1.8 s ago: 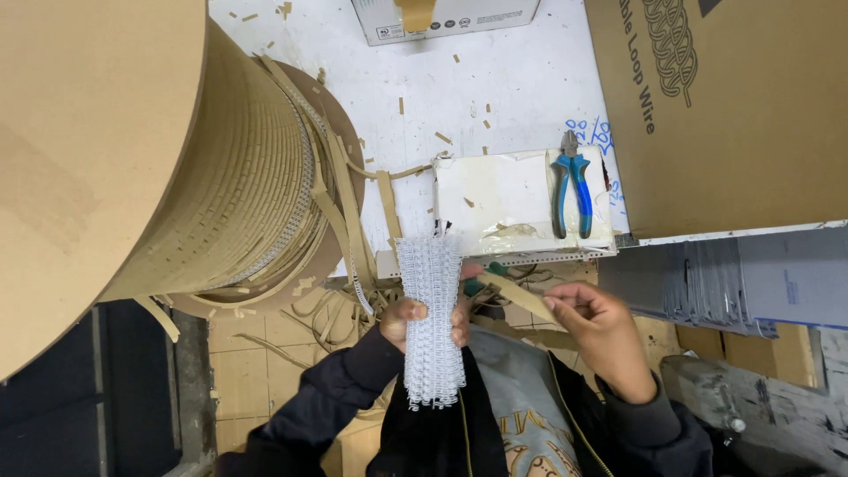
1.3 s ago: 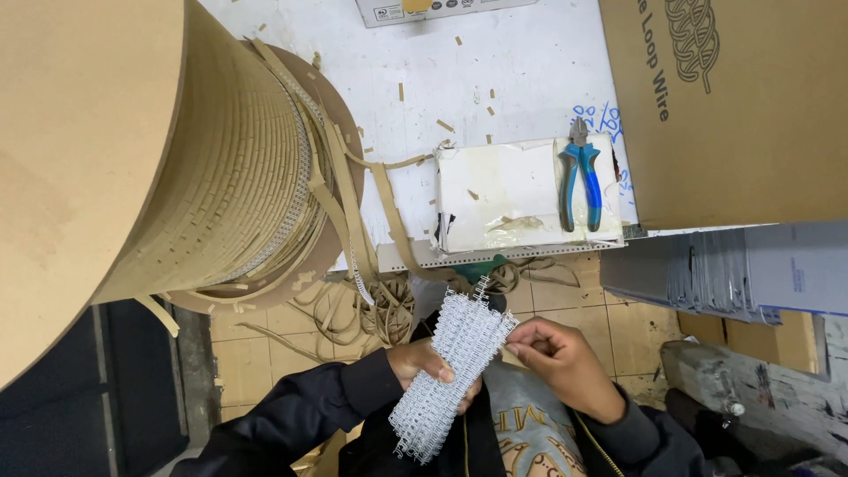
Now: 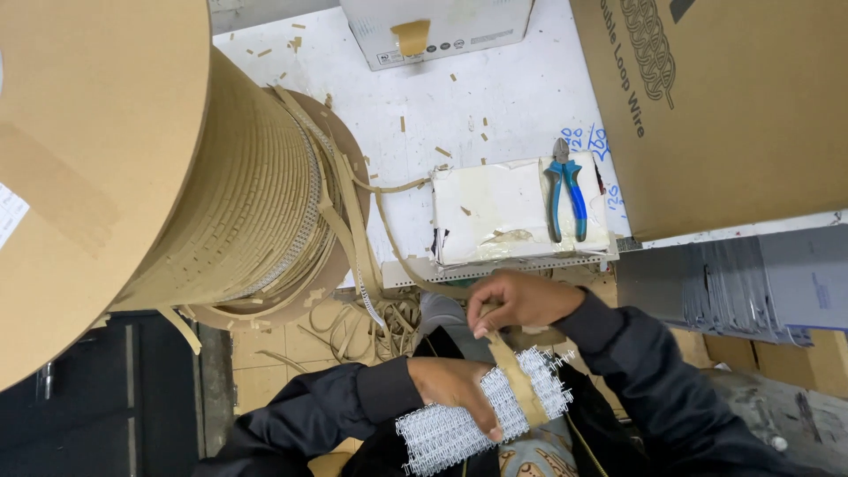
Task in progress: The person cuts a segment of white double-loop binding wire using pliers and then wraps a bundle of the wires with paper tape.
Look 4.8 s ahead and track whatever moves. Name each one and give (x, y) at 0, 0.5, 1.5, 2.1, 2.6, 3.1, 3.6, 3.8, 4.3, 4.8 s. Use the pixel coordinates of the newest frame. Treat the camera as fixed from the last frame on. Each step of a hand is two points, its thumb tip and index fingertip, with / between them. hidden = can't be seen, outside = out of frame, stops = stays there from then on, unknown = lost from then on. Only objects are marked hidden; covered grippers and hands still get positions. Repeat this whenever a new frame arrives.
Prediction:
bundle of white double-loop wires: (484, 412) (472, 399) (464, 394) (477, 402) (471, 403) (461, 391) (475, 394) (452, 386) (444, 388) (450, 398)
brown paper tape strip: (504, 355) (506, 370) (490, 358) (498, 377) (497, 376) (483, 358) (494, 374) (474, 363) (466, 360) (470, 386)
left hand: (496, 434)/(492, 365) (492, 414)/(523, 367) (489, 407)/(510, 368) (494, 436)/(518, 390) (496, 418)/(515, 398) (486, 399)/(500, 369) (502, 413)/(500, 380) (477, 391)/(488, 353) (468, 395)/(472, 352) (465, 429)/(471, 377)
right hand: (475, 335)/(478, 334) (527, 402)/(542, 420) (514, 394)/(539, 416) (479, 350)/(477, 355) (532, 447)/(564, 436) (526, 468)/(562, 441) (461, 359)/(467, 360) (446, 331)/(446, 342) (493, 413)/(502, 408) (436, 364)/(445, 366)

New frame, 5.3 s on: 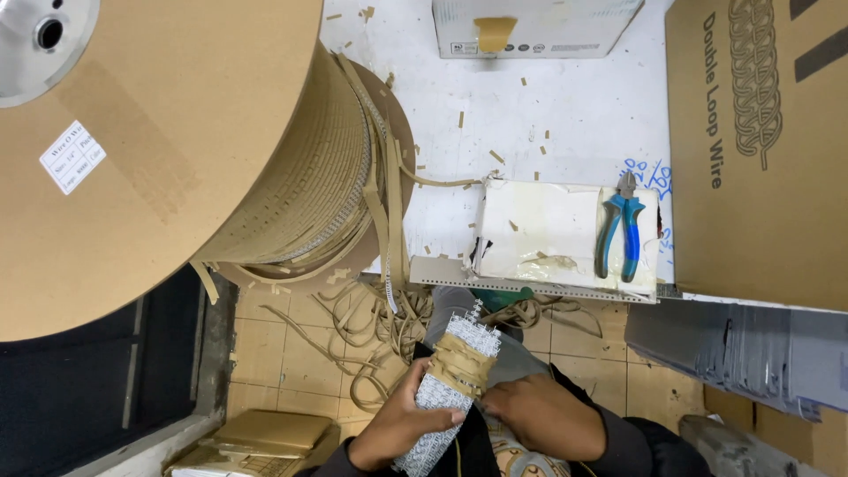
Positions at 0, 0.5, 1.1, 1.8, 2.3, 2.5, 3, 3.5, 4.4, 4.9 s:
bundle of white double-loop wires: (445, 394) (454, 393) (387, 376) (366, 315) (372, 299) (353, 297) (469, 327) (500, 333) (512, 346) (510, 341)
brown paper tape strip: (460, 364) (472, 362) (372, 342) (355, 289) (363, 270) (342, 267) (470, 295) (504, 297) (522, 309) (517, 300)
brown paper tape strip: hidden hidden (382, 221) (391, 240) (484, 343) (538, 344) (534, 323) (521, 336) (522, 344) (526, 337)
left hand: (462, 410)/(435, 354) (474, 422)/(458, 384) (381, 367)/(359, 355) (347, 314)/(379, 296) (347, 305)/(398, 291) (326, 307)/(374, 284) (461, 332)/(475, 293) (505, 333)/(500, 292) (513, 351)/(500, 293) (503, 331)/(501, 309)
right hand: (503, 416)/(493, 420) (461, 400)/(483, 418) (384, 334)/(376, 347) (405, 283)/(433, 297) (542, 372)/(538, 368) (665, 388)/(656, 378) (533, 332)/(513, 347) (545, 358)/(546, 395) (513, 348)/(558, 367) (521, 347)/(543, 374)

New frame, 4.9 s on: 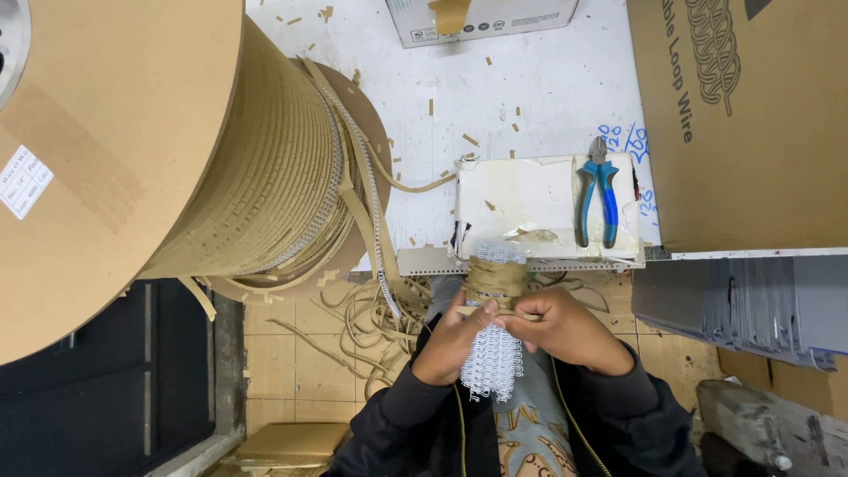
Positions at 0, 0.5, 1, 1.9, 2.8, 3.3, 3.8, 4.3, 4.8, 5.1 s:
bundle of white double-loop wires: (494, 319) (491, 295) (452, 255) (439, 266) (452, 281) (457, 285) (461, 306) (447, 265) (464, 301) (454, 324)
brown paper tape strip: (497, 278) (470, 255) (432, 233) (419, 252) hidden hidden hidden hidden hidden hidden
brown paper tape strip: (504, 313) (491, 280) (469, 277) (481, 315) (490, 309) (498, 311) (494, 328) (479, 276) (484, 326) (454, 343)
left hand: (485, 310)/(484, 289) (459, 287)/(488, 259) (448, 262)/(442, 243) (435, 279)/(432, 244) (464, 312)/(452, 326) (449, 308)/(431, 248) (449, 325)/(443, 315) (446, 278)/(445, 239) (471, 321)/(474, 284) (429, 299)/(481, 302)
right hand: (501, 323)/(525, 347) (498, 298)/(496, 263) (473, 339)/(467, 360) (476, 369)/(480, 391) (505, 341)/(479, 348) (457, 313)/(450, 311) (516, 306)/(512, 321) (454, 314)/(455, 307) (499, 313)/(510, 326) (483, 310)/(481, 326)

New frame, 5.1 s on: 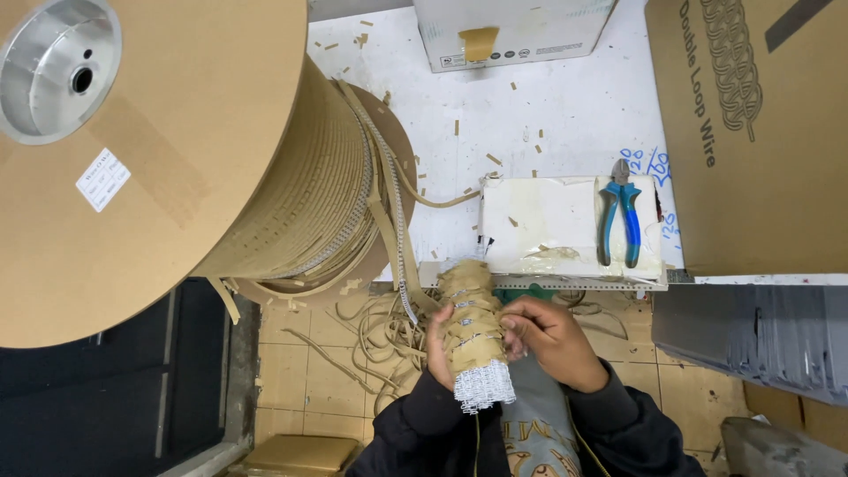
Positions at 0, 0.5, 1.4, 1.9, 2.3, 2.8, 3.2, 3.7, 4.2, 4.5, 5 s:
bundle of white double-loop wires: (474, 331) (394, 334) (392, 326) (372, 318) (373, 301) (394, 314) (431, 314) (466, 333) (469, 336) (464, 334) (458, 305)
brown paper tape strip: (476, 347) (409, 352) (409, 349) (391, 339) (388, 324) (410, 337) (443, 338) (473, 371) (476, 374) (470, 375) hidden
brown paper tape strip: (419, 199) (419, 199) (419, 199) (419, 199) (412, 193) (460, 185) (513, 190) (589, 196) (586, 195) (597, 204) (575, 226)
left hand: (451, 305)/(501, 311) (378, 323)/(406, 312) (371, 326)/(394, 294) (359, 326)/(383, 291) (361, 302)/(398, 286) (376, 311)/(416, 292) (422, 306)/(434, 282) (442, 302)/(446, 293) (422, 315)/(453, 298) (460, 337)/(454, 299) (438, 297)/(447, 269)
right hand: (505, 317)/(502, 333) (428, 320)/(432, 332) (399, 292)/(400, 297) (387, 289)/(390, 300) (416, 230)/(431, 220) (544, 253)/(536, 253) unknown

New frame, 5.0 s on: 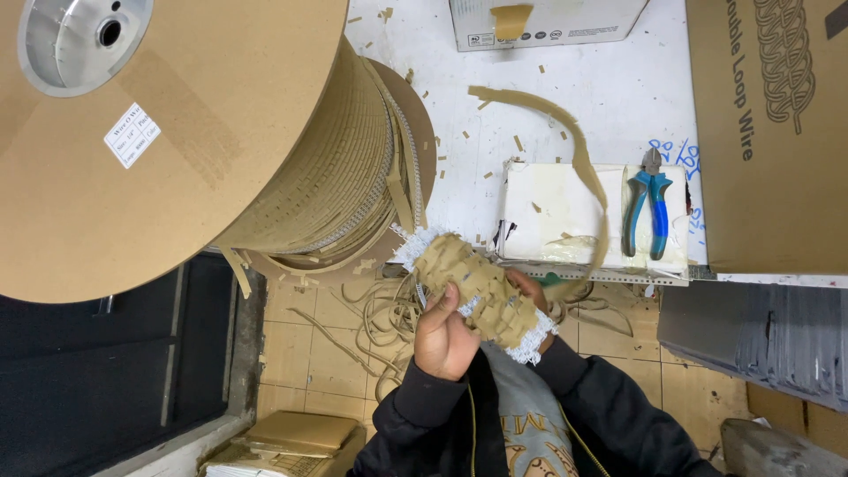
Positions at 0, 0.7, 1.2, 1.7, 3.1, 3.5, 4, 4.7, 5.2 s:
bundle of white double-loop wires: (476, 293) (485, 310) (446, 272) (458, 270) (455, 344) (383, 342) (414, 320) (494, 321) (469, 328)
brown paper tape strip: (600, 219) (584, 224) (491, 340) (471, 283) (456, 341) (374, 339) (408, 317) (502, 324) (474, 332)
brown paper tape strip: (407, 186) (407, 186) (407, 186) (407, 186) (407, 186) (406, 239) (447, 242) (691, 295) (576, 320)
left hand: (457, 284)/(466, 257) (463, 309)/(459, 268) (445, 293)/(432, 259) (438, 282)/(440, 265) (430, 328)/(482, 310) (354, 337)/(387, 302) (389, 308)/(421, 288) (473, 296)/(522, 284) (447, 307)/(501, 285)
right hand: (506, 264)/(497, 269) (504, 273)/(509, 279) (502, 346)/(510, 359) (474, 330)/(476, 323) (477, 309)/(476, 313) (439, 296)/(419, 294) (583, 346)/(568, 353) (586, 350)/(574, 351) (563, 352)/(565, 370)

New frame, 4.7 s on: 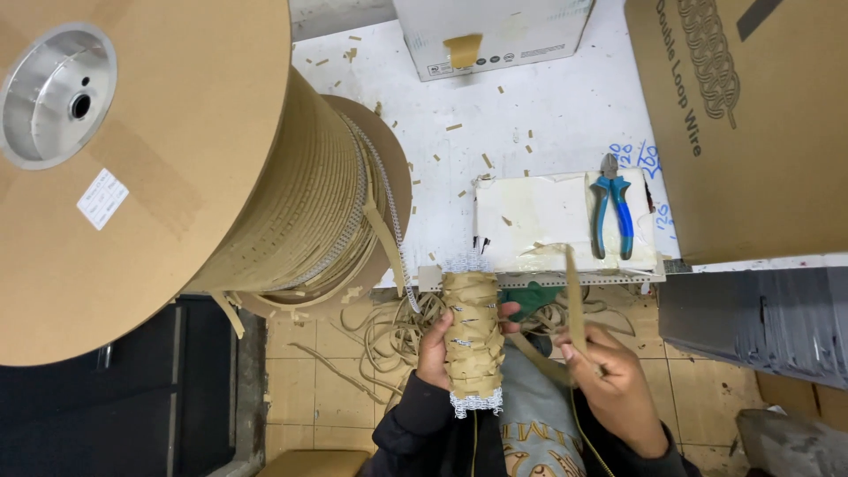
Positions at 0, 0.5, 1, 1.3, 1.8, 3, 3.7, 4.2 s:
bundle of white double-loop wires: (473, 335) (449, 345) (457, 342) (482, 345) (524, 383) (477, 336) (450, 295) (447, 287)
brown paper tape strip: (473, 338) (450, 349) (457, 346) hidden hidden hidden hidden hidden
brown paper tape strip: (574, 298) (493, 331) (493, 327) (505, 356) (506, 358) (521, 364) (494, 299) (424, 299)
left hand: (450, 314)/(497, 296) (426, 326)/(478, 299) (435, 323)/(485, 303) (489, 336)/(481, 307) (533, 416)/(545, 380) (443, 296)/(494, 296) (447, 307)/(442, 301) (414, 287)/(439, 270)
right hand: (564, 355)/(553, 357) (545, 359)/(548, 377) (547, 355)/(555, 376) (530, 379)/(555, 377) (498, 330)/(502, 328) (497, 324)/(508, 350) (500, 347)/(496, 377) (474, 354)/(469, 380)

